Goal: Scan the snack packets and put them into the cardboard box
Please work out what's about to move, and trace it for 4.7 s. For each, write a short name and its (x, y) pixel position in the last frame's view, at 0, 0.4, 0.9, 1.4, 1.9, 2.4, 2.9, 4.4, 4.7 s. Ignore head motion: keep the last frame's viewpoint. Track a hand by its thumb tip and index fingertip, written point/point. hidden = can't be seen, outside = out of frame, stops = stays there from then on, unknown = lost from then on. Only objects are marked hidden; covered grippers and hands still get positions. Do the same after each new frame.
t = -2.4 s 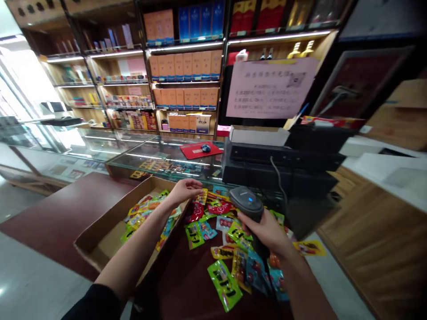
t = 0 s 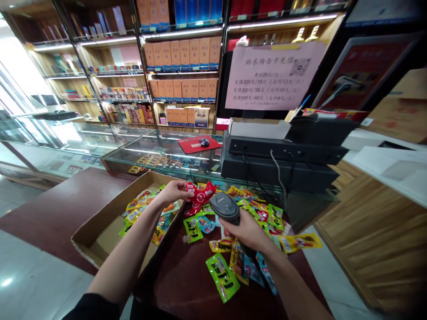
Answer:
gray handheld barcode scanner: (225, 209) (225, 210) (221, 212) (235, 205) (249, 200) (246, 202) (240, 204) (217, 210) (217, 210)
red snack packet: (201, 194) (188, 189) (139, 199) (139, 199) (139, 199) (139, 199) (139, 199) hidden hidden
green snack packet: hidden hidden hidden hidden (225, 205) (225, 205) (215, 200) (192, 183) (184, 183)
left hand: (196, 195)/(194, 191) (182, 190)/(181, 186) (123, 185)/(124, 184) (178, 189)/(175, 187) (218, 203)/(212, 200) (205, 211)/(203, 210) (210, 207)/(209, 200) (189, 182)/(188, 180) (181, 180)/(179, 179)
right hand: (221, 220)/(220, 212) (219, 221)/(220, 218) (215, 223)/(221, 225) (229, 217)/(231, 215) (242, 213)/(243, 213) (240, 214)/(238, 211) (235, 217)/(233, 211) (209, 221)/(211, 218) (208, 222)/(212, 224)

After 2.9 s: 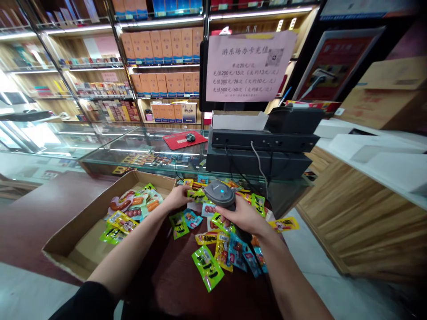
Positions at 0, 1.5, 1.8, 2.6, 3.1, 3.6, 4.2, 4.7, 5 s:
gray handheld barcode scanner: (221, 196) (198, 204) (198, 204) (200, 202) (230, 187) (241, 185) (230, 189) (200, 198) (197, 203)
green snack packet: (196, 195) (168, 179) (159, 179) hidden hidden hidden hidden hidden hidden
green snack packet: hidden hidden hidden hidden (205, 197) (205, 197) (203, 190) (177, 184) (179, 183)
left hand: (195, 201)/(194, 194) (170, 179)/(170, 177) (161, 177)/(161, 176) (126, 177)/(130, 176) (197, 183)/(196, 184) (204, 195)/(201, 191) (200, 195)/(194, 192) (174, 184)/(172, 182) (175, 184)/(175, 182)
right hand: (215, 209)/(214, 204) (190, 215)/(193, 212) (189, 217)/(194, 218) (190, 215)/(197, 216) (219, 197)/(225, 201) (231, 195)/(235, 201) (221, 200)/(225, 202) (192, 211)/(198, 214) (191, 214)/(195, 214)

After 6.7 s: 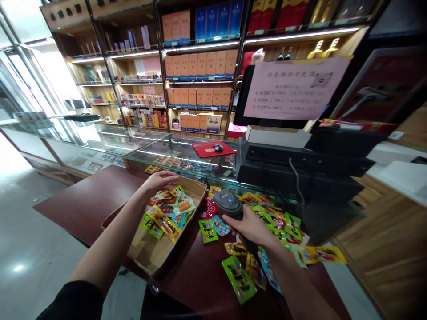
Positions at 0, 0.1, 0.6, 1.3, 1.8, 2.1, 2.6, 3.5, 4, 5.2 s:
gray handheld barcode scanner: (229, 205) (235, 206) (264, 215) (262, 216) (256, 215) (258, 216) (260, 216) (218, 206) (250, 211) (259, 217)
blue snack packet: (221, 226) (221, 226) (221, 226) (226, 224) (231, 197) (231, 198) (231, 196) hidden hidden hidden
red snack packet: (209, 209) (209, 209) (209, 209) (209, 209) (209, 209) (209, 209) (209, 209) (209, 209) (212, 215) (230, 200)
left hand: (179, 178)/(178, 177) (194, 182)/(193, 181) (235, 213)/(232, 207) (222, 223)/(222, 215) (230, 197)/(227, 192) (229, 198)/(228, 194) (231, 195)/(228, 191) (172, 180)/(172, 177) (217, 204)/(215, 204) (230, 201)/(224, 195)
right hand: (224, 216)/(225, 214) (229, 217)/(230, 215) (257, 224)/(255, 222) (256, 224)/(256, 224) (250, 223)/(248, 219) (251, 223)/(251, 223) (252, 224)/(253, 227) (211, 216)/(216, 216) (242, 220)/(246, 222) (252, 225)/(251, 222)

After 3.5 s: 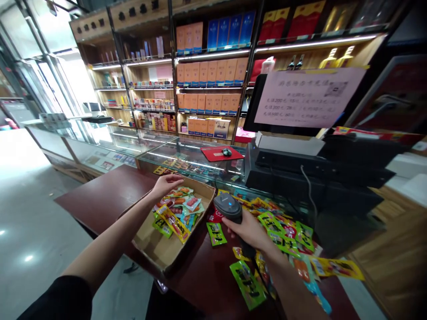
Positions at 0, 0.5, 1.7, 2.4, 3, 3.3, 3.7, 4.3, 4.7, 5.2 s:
gray handheld barcode scanner: (229, 209) (260, 216) (269, 223) (270, 222) (270, 221) (264, 217) (238, 208) (274, 218) (288, 226) (276, 219)
red snack packet: (216, 216) (220, 218) (239, 204) (244, 199) (239, 193) (220, 183) (182, 193) hidden hidden hidden
yellow snack packet: (223, 198) (223, 198) (223, 198) (223, 198) (223, 198) (223, 198) (223, 198) (223, 198) (227, 199) (243, 207)
left hand: (184, 182)/(184, 179) (226, 208)/(224, 207) (239, 205)/(233, 199) (240, 199)/(233, 195) (236, 193)/(229, 190) (216, 182)/(210, 180) (184, 179)/(182, 180) (232, 196)/(230, 194) (226, 198)/(226, 198) (244, 210)/(242, 208)
right hand: (222, 218)/(226, 219) (252, 224)/(257, 227) (263, 230)/(261, 227) (263, 230)/(263, 229) (261, 227)/(263, 231) (253, 224)/(257, 229) (230, 216)/(235, 220) (265, 225)/(266, 226) (280, 233)/(283, 235) (269, 227)/(269, 226)

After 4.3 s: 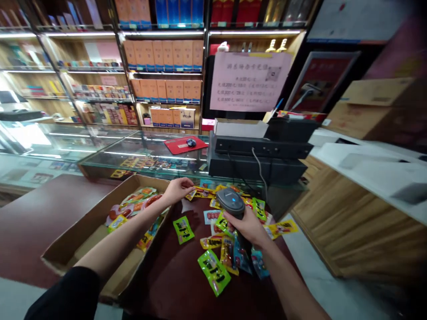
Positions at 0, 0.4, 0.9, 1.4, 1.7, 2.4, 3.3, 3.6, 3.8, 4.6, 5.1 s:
gray handheld barcode scanner: (231, 203) (244, 207) (234, 203) (226, 207) (226, 207) (227, 207) (214, 205) (208, 204) (217, 207) (231, 205) (232, 209)
yellow snack packet: (190, 194) (193, 191) (207, 197) (203, 196) (203, 196) (203, 196) hidden hidden hidden hidden hidden
green snack packet: (183, 230) (183, 230) (183, 230) (183, 230) (183, 230) (183, 230) (183, 230) (183, 230) (183, 230) (196, 222) (207, 198)
left hand: (195, 188)/(193, 187) (192, 191)/(193, 190) (208, 199)/(206, 197) (208, 196)/(206, 193) (208, 196)/(205, 193) (207, 196)/(204, 193) (142, 179)/(144, 175) (174, 187)/(174, 184) (190, 199)/(190, 194) (199, 231)/(201, 219) (210, 195)/(206, 194)
right hand: (224, 212)/(226, 212) (238, 215)/(241, 215) (228, 212)/(229, 210) (220, 216)/(220, 212) (219, 217)/(220, 213) (220, 216)/(224, 219) unknown

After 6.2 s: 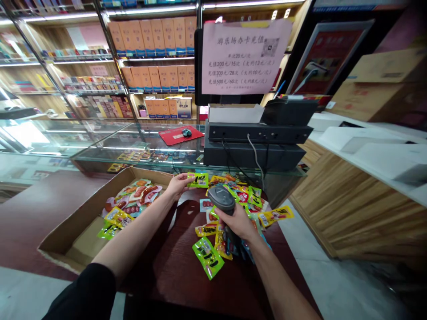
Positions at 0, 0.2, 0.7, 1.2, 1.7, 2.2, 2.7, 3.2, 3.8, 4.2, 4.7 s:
gray handheld barcode scanner: (222, 200) (219, 198) (189, 198) (199, 197) (246, 200) (255, 213) (218, 214) (216, 212) (212, 211) (210, 209) (183, 193)
green snack packet: hidden hidden hidden hidden (223, 192) (227, 193) (200, 190) (198, 184) (198, 185) (198, 184) (152, 168)
left hand: (196, 177)/(193, 176) (188, 172)/(185, 171) (130, 176)/(132, 176) (156, 179)/(157, 180) (217, 185)/(214, 186) (224, 195)/(222, 186) (198, 186)/(197, 186) (194, 183)/(193, 180) (194, 183)/(192, 182) (194, 182)/(192, 180) (147, 166)/(148, 165)
right hand: (215, 209)/(219, 212) (210, 207)/(215, 211) (182, 208)/(189, 209) (191, 208)/(198, 209) (238, 210)/(242, 212) (246, 221)/(249, 224) (208, 222)/(212, 223) (208, 220)/(210, 217) (205, 219)/(207, 216) (204, 218)/(206, 213) (176, 203)/(181, 202)

